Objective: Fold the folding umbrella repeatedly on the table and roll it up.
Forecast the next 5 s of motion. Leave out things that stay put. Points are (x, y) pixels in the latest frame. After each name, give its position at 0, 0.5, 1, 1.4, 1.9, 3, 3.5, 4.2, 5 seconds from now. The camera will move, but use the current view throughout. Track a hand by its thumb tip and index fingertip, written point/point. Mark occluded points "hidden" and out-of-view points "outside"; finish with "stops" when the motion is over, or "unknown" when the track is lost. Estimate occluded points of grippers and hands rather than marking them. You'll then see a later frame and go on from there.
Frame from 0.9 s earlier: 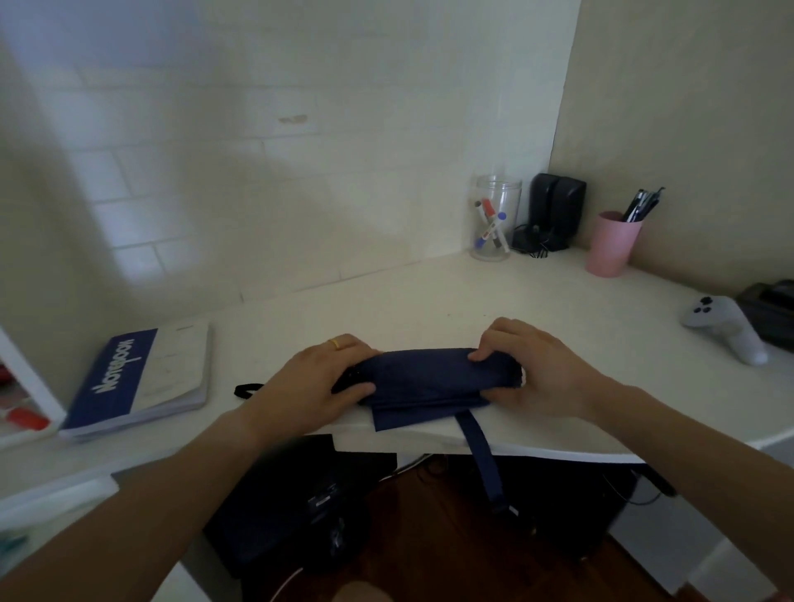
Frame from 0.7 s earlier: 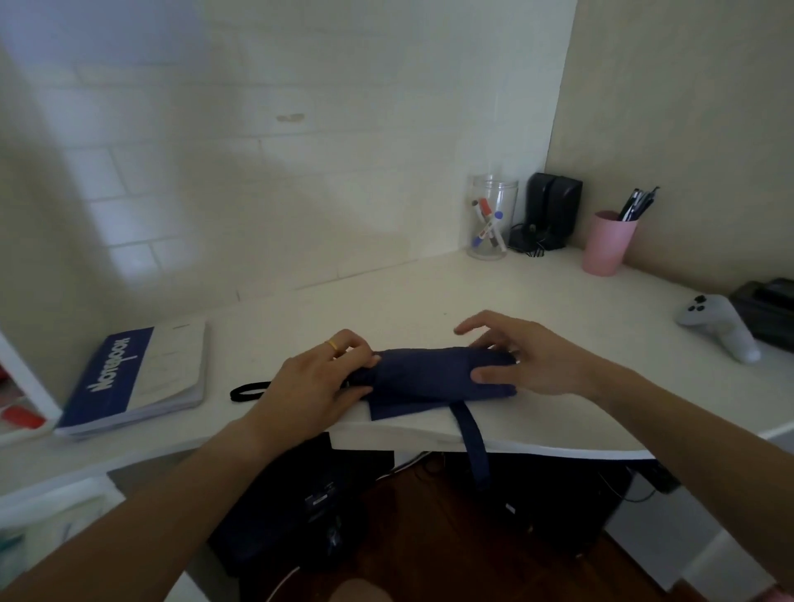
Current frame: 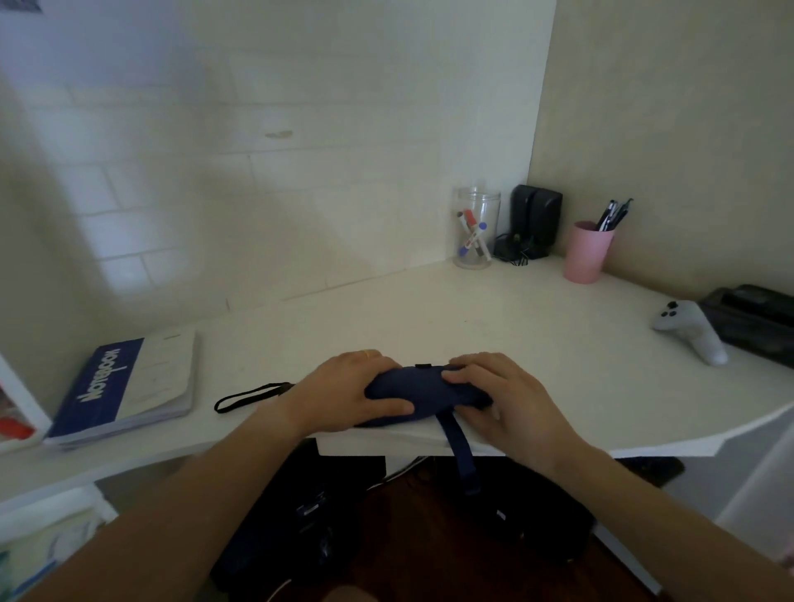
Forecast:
navy blue folding umbrella: (399, 390) (396, 388) (410, 389) (411, 390) (405, 389) (416, 330) (429, 313) (434, 327) (433, 293)
left hand: (412, 406)/(405, 377) (417, 398)/(404, 371) (423, 399)/(421, 354) (426, 404)/(426, 358) (420, 395)/(422, 360) (446, 349)/(423, 326) (418, 206)/(424, 216) (450, 193)/(428, 222) (493, 299)/(481, 292)
right hand: (459, 407)/(450, 377) (475, 465)/(459, 443) (455, 428)/(439, 412) (448, 364)/(445, 362) (449, 371)/(447, 365) (462, 315)/(465, 262) (421, 416)/(432, 364) (424, 365)/(415, 342) (468, 361)/(465, 395)

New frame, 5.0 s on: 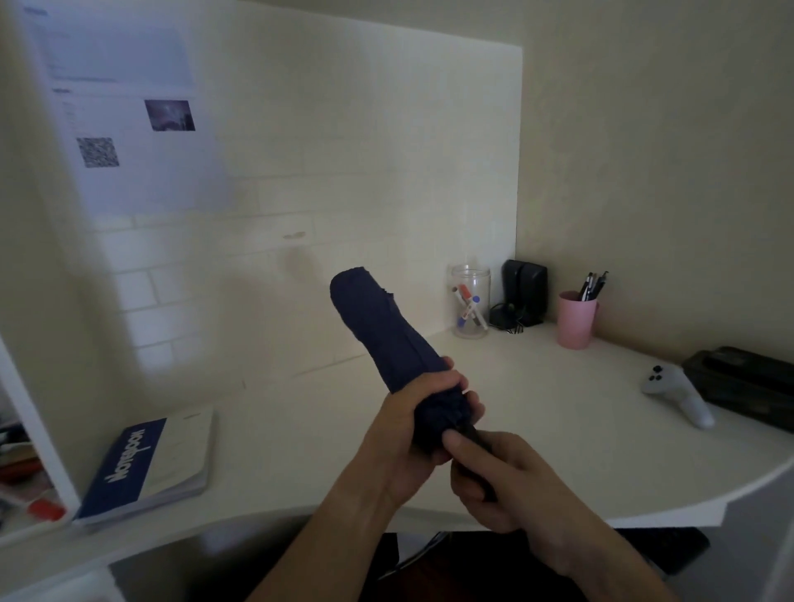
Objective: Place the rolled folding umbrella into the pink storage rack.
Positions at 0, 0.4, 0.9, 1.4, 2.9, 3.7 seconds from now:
navy blue folding umbrella: (416, 375) (448, 396) (501, 436) (486, 439) outside outside
left hand: (465, 378)/(456, 372) (493, 378)/(487, 397) (442, 465)/(447, 415) (428, 462)/(437, 418) outside outside
right hand: (446, 434)/(448, 466) (494, 431)/(498, 436) (553, 425)/(550, 400) (515, 456)/(496, 413) outside outside

